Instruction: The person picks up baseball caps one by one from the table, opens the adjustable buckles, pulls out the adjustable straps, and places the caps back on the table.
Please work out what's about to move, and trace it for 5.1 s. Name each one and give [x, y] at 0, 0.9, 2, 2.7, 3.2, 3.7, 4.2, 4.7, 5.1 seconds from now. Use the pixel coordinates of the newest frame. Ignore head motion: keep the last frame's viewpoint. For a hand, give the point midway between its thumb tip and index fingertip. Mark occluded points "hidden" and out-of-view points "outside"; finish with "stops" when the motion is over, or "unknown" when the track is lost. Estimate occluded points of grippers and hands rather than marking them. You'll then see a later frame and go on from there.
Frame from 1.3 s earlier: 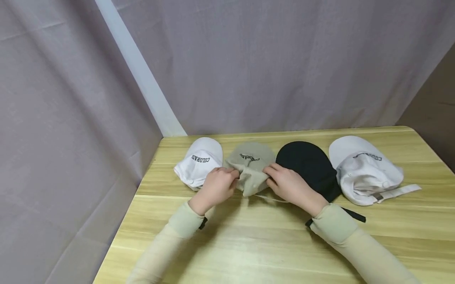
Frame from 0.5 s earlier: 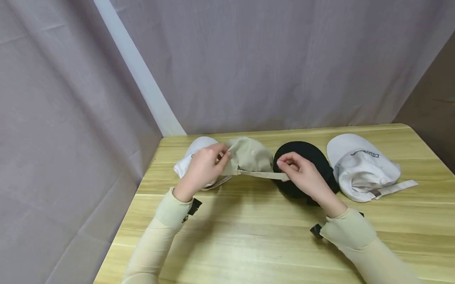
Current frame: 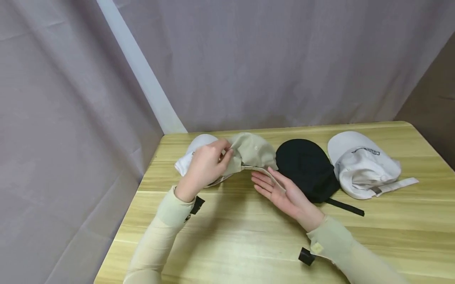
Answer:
left hand: [238, 152] [249, 177] [242, 184] [242, 184] [242, 186] [243, 183] [239, 185] stops
right hand: [271, 168] [264, 168] [255, 177] [259, 174] [264, 174] [261, 179] stops

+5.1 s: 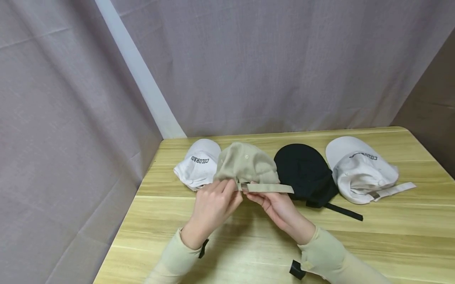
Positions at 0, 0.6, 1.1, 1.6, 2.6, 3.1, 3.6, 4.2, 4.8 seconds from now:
beige baseball cap: [246, 165] [246, 166] [247, 167] [247, 166] [245, 170] [244, 171] [245, 177] stops
left hand: [241, 191] [243, 191] [241, 193] [239, 192] [244, 195] [244, 198] [247, 204] [251, 204] [246, 202]
right hand: [260, 183] [260, 184] [260, 185] [263, 183] [260, 192] [260, 193] [261, 202] unknown

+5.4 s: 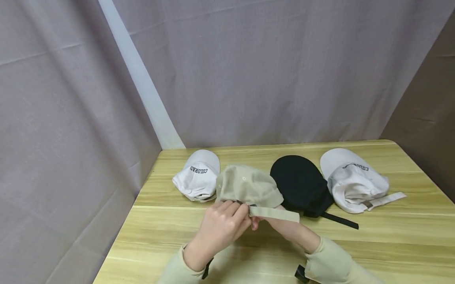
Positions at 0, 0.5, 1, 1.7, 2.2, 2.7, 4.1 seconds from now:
left hand: [250, 213] [245, 212] [247, 208] [244, 206] [243, 207] [248, 207] [248, 207]

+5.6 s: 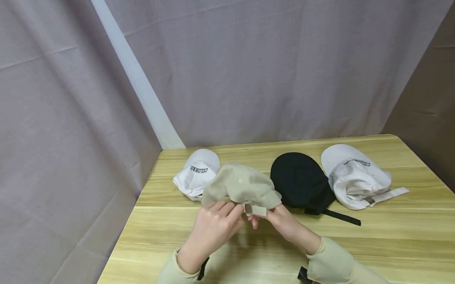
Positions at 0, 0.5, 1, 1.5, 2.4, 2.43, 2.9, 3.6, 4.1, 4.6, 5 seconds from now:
beige baseball cap: [241, 185] [242, 184] [243, 183] [242, 180] [240, 184] [240, 184] [240, 187] [250, 171] [248, 198] [253, 221] [251, 224]
left hand: [244, 212] [245, 211] [251, 208] [241, 209] [248, 210] [247, 210] [245, 212] [232, 212] [194, 210] [221, 267] [225, 278]
right hand: [258, 209] [259, 206] [260, 205] [262, 202] [257, 206] [257, 206] [258, 210] [280, 191] [289, 217] [299, 260] [295, 237]

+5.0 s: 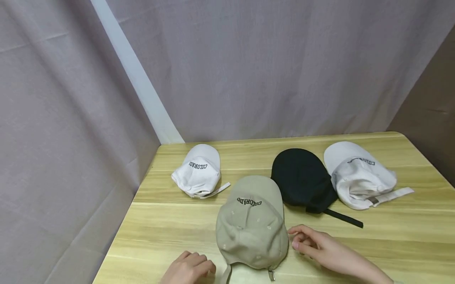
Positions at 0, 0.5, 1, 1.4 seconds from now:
beige baseball cap: [252, 223] [251, 224] [244, 222] [244, 199]
left hand: [224, 279] [229, 251] [237, 248] [244, 225]
right hand: [297, 238] [274, 233] [265, 243] [269, 214]

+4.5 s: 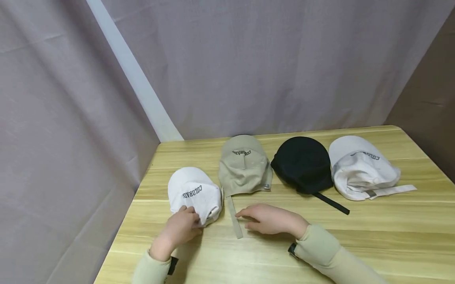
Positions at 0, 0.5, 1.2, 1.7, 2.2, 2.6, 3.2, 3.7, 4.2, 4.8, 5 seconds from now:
white baseball cap with black lettering: [195, 196] [200, 228] [202, 218] [213, 199] [245, 181] [266, 173] [270, 170] [270, 174] stops
left hand: [207, 228] [219, 260] [197, 194] [205, 173] [231, 157] [246, 169] [254, 177] [247, 179] [257, 177] [252, 178] [247, 179]
right hand: [248, 219] [242, 229] [241, 210] [250, 200] [265, 181] [265, 163] [262, 168] [266, 170] stops

